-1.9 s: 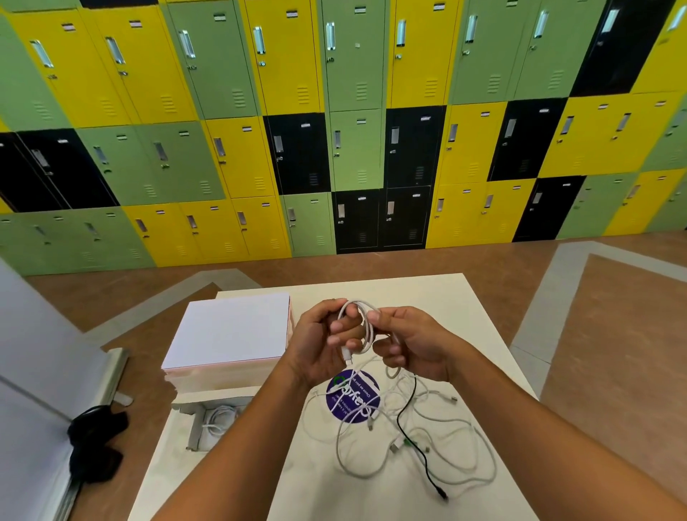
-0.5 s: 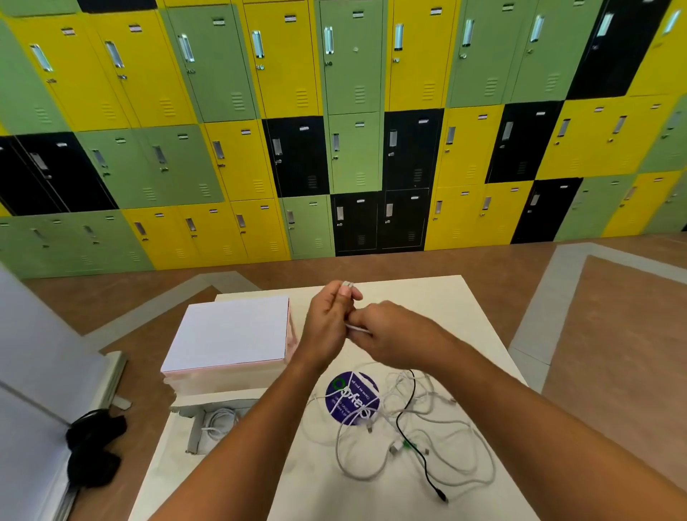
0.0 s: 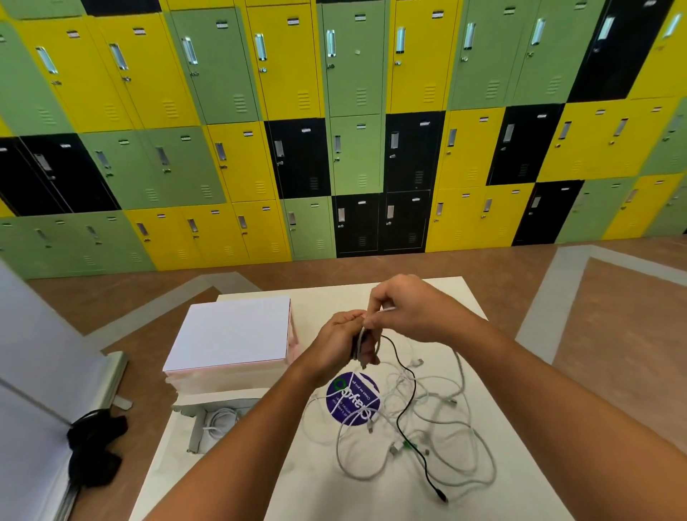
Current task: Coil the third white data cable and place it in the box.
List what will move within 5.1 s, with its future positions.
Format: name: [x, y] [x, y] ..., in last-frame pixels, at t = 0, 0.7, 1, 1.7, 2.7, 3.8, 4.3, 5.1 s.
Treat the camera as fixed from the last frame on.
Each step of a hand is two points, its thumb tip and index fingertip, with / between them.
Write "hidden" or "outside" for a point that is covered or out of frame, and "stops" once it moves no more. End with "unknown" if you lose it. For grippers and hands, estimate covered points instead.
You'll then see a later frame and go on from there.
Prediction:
white data cable: [360, 339] [369, 325] [368, 319] [363, 341] [376, 320] [379, 324] [377, 328] [364, 324]
left hand: [366, 315]/[377, 337] [354, 303]/[362, 319] [348, 291]/[363, 307] [360, 316]/[377, 348] [361, 293]/[375, 313] [366, 302]/[374, 324] [363, 310]/[374, 333] [345, 297]/[356, 315]
right hand: [363, 318]/[370, 323] [377, 307]/[374, 331] [378, 313]/[372, 336] [367, 327]/[372, 324] [377, 307]/[386, 324] [376, 323]/[372, 322] [374, 352]/[366, 335] [368, 343]/[366, 360]

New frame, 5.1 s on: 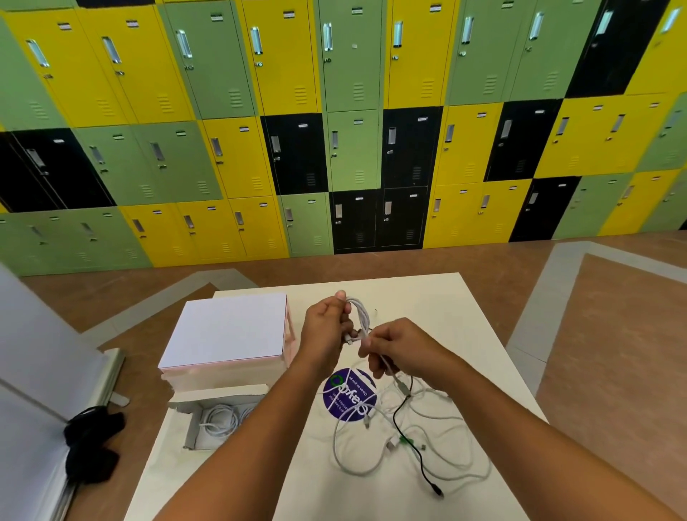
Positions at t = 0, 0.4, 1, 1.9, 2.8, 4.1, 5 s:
white data cable: [361, 320] [356, 316] [363, 322] [364, 320] [368, 321] [359, 323] [368, 332]
left hand: [341, 293]/[352, 311] [330, 296]/[341, 306] [351, 295]/[368, 306] [355, 290]/[369, 299] [364, 292]/[371, 309] [353, 305]/[363, 305] [370, 321]/[373, 320]
right hand: [364, 339]/[363, 356] [370, 316]/[365, 324] [376, 313]/[374, 320] [382, 308]/[386, 301] [356, 329]/[353, 334] [389, 322]/[382, 326] [392, 318]/[386, 323]

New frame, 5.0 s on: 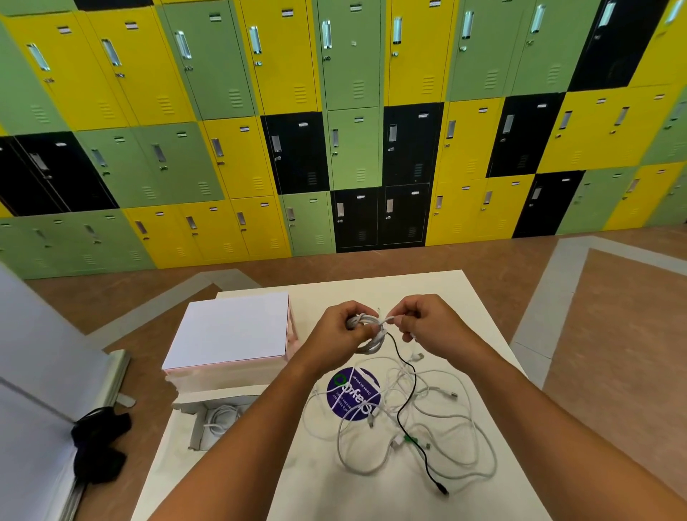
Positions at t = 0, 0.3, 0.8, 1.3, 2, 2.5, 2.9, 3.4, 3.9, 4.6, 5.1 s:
white data cable: [370, 331] [365, 329] [375, 322] [372, 326] [372, 323] [364, 325] [342, 338] [250, 386] [214, 436] [238, 412] [239, 414]
left hand: [372, 321]/[376, 319] [370, 314]/[367, 318] [374, 303]/[375, 308] [370, 305]/[368, 311] [360, 301]/[367, 305] [355, 307]/[363, 300] [333, 334]/[332, 331] [242, 391]/[245, 388] [200, 434]/[211, 428] [243, 414]/[237, 405] [236, 413]/[238, 402]
right hand: [394, 317]/[388, 322] [390, 317]/[385, 320] [389, 307]/[385, 301] [388, 323]/[376, 321] [373, 322]/[372, 306] [372, 332]/[370, 311] [355, 334]/[356, 323] [267, 392]/[260, 369] [232, 438]/[215, 431] [261, 437]/[249, 418] [263, 444]/[247, 419]

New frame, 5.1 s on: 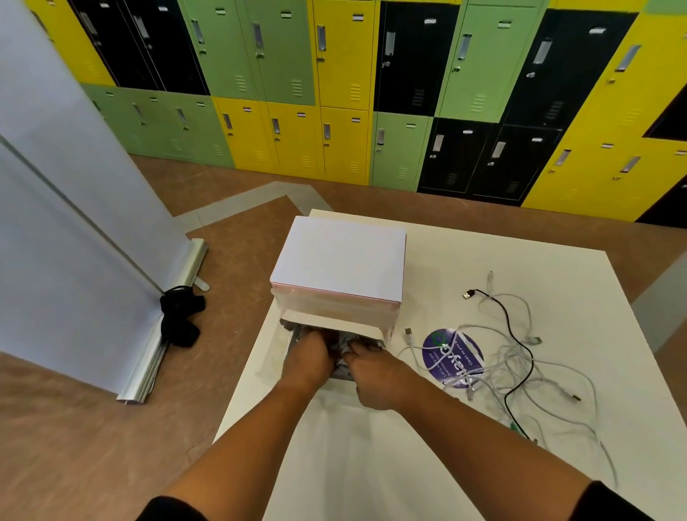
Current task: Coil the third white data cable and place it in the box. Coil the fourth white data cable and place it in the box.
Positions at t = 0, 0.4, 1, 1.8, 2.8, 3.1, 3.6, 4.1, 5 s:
white data cable: [341, 348] [359, 357] stops
grey-white data cable: [537, 397] [537, 397] [537, 397] [523, 431] outside outside outside [613, 190] [672, 260]
left hand: [334, 344]/[336, 333] [354, 359]/[351, 359] [449, 378]/[449, 379] [471, 383]/[468, 378] [525, 308]/[535, 326] [531, 280]/[538, 316] [594, 317]/[581, 332] [572, 248]/[578, 263] [488, 319]/[504, 330]
right hand: [359, 384]/[344, 352] [410, 375]/[390, 374] [473, 390]/[453, 369] [528, 411]/[520, 399] outside outside outside/[678, 200] [560, 317]/[539, 322] outside

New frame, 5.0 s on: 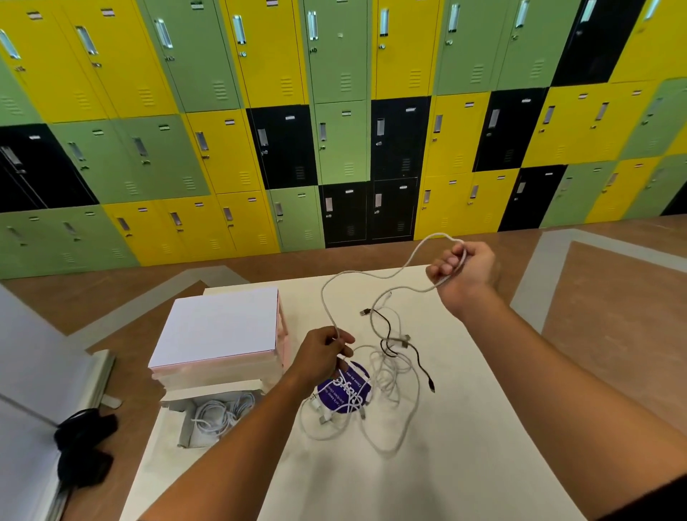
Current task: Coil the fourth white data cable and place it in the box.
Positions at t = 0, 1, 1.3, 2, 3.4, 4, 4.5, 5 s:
grey-white data cable: [408, 264] [379, 283] [389, 293] [369, 319] [364, 316] [359, 316] [362, 290] [347, 324]
left hand: [337, 341]/[351, 346] [332, 319]/[347, 318] [343, 324]/[360, 336] [346, 320]/[357, 331] [360, 304]/[370, 324] [359, 301]/[377, 316] [347, 277]/[354, 290] [329, 282]/[349, 290]
right hand: [451, 252]/[455, 253] [436, 296]/[424, 293] [445, 283]/[431, 284] [369, 320]/[375, 321] [359, 319]/[360, 316] [367, 286]/[361, 291] [369, 289]/[360, 306] [349, 330]/[357, 343]

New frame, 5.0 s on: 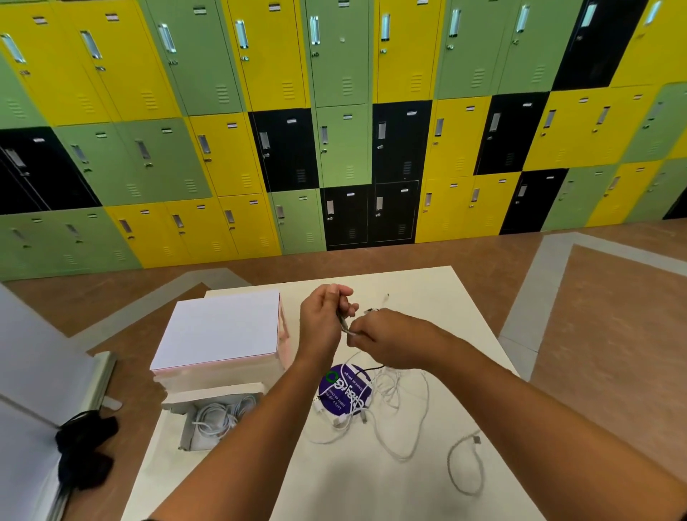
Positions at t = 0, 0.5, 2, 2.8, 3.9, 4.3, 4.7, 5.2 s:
grey-white data cable: [348, 328] [432, 357] [358, 324] [348, 337] [373, 336] [360, 322] [342, 329] [361, 336]
left hand: [329, 286]/[350, 293] [353, 295]/[363, 314] [348, 295]/[361, 313] [360, 304]/[371, 326] [358, 307]/[366, 324] [339, 296]/[355, 304] [334, 304]/[350, 314] [347, 315]/[360, 335]
right hand: [349, 334]/[357, 347] [360, 295]/[360, 306] [350, 324]/[350, 333] [353, 313]/[363, 316] [358, 304]/[374, 317] [367, 325]/[354, 334] [350, 370]/[350, 373] [362, 306]/[364, 312]

